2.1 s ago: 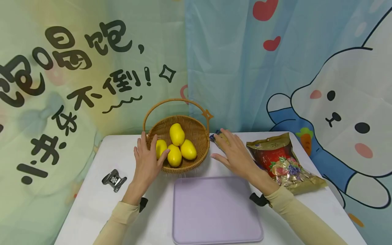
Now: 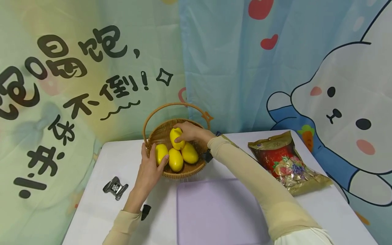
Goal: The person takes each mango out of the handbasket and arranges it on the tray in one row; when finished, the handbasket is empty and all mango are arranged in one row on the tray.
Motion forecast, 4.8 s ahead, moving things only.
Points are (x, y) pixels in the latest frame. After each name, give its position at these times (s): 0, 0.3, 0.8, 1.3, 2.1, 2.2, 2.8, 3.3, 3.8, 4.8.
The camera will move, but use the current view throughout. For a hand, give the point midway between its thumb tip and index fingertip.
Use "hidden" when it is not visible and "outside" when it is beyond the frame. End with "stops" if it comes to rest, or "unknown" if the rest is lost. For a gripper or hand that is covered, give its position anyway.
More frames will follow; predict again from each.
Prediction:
yellow mango: (177, 138) (177, 139) (176, 140) (178, 137) (196, 164) (196, 171) (192, 206) (188, 211) stops
right hand: (179, 134) (177, 136) (176, 137) (179, 134) (197, 163) (197, 171) (192, 204) (187, 208) (186, 211) (189, 201)

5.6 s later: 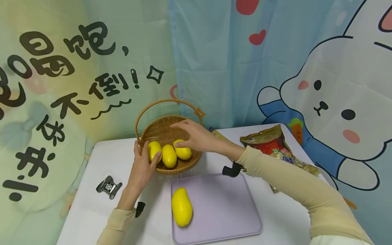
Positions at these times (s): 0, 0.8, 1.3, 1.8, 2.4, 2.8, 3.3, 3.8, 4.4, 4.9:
yellow mango: (183, 150) (183, 150) (182, 149) (182, 149) (182, 143) (181, 137) (186, 136) (201, 156) (203, 188) (201, 198)
right hand: (178, 136) (175, 138) (179, 145) (180, 147) (181, 140) (180, 134) (186, 134) (201, 153) (202, 183) (200, 193)

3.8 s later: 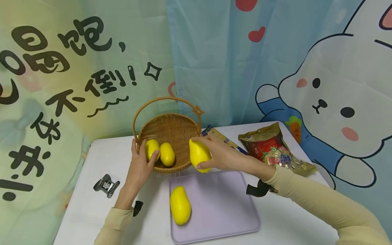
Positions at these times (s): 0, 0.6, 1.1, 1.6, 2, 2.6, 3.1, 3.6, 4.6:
yellow mango: (200, 155) (202, 187) (200, 197) stops
right hand: (199, 152) (201, 181) (198, 191) (198, 194) (198, 194) (200, 181) (191, 146) (176, 129) (168, 145)

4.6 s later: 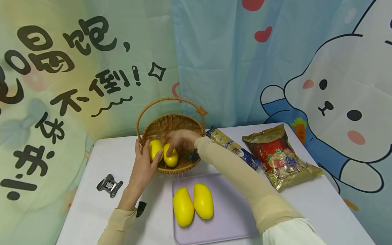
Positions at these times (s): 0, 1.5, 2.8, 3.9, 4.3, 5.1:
yellow mango: (171, 155) (180, 141) (216, 165) (223, 195) stops
right hand: (171, 145) (179, 136) (214, 159) (220, 187) (219, 187) (220, 176)

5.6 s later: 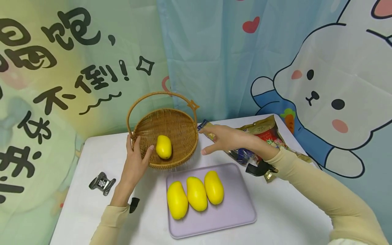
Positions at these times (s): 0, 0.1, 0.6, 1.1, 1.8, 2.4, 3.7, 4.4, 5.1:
yellow mango: (164, 147) (164, 147) (164, 147) (164, 147) (163, 147) (163, 147) (168, 132) (178, 132) (225, 148)
right hand: (205, 142) (201, 137) (179, 125) (166, 127) (163, 135) (163, 142) (168, 130) (178, 130) (222, 146)

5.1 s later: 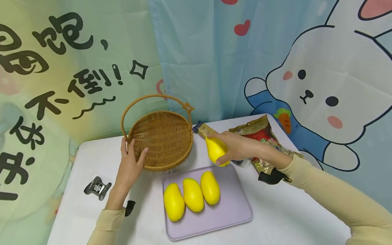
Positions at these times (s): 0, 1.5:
yellow mango: (217, 150) (229, 183)
right hand: (216, 148) (227, 179)

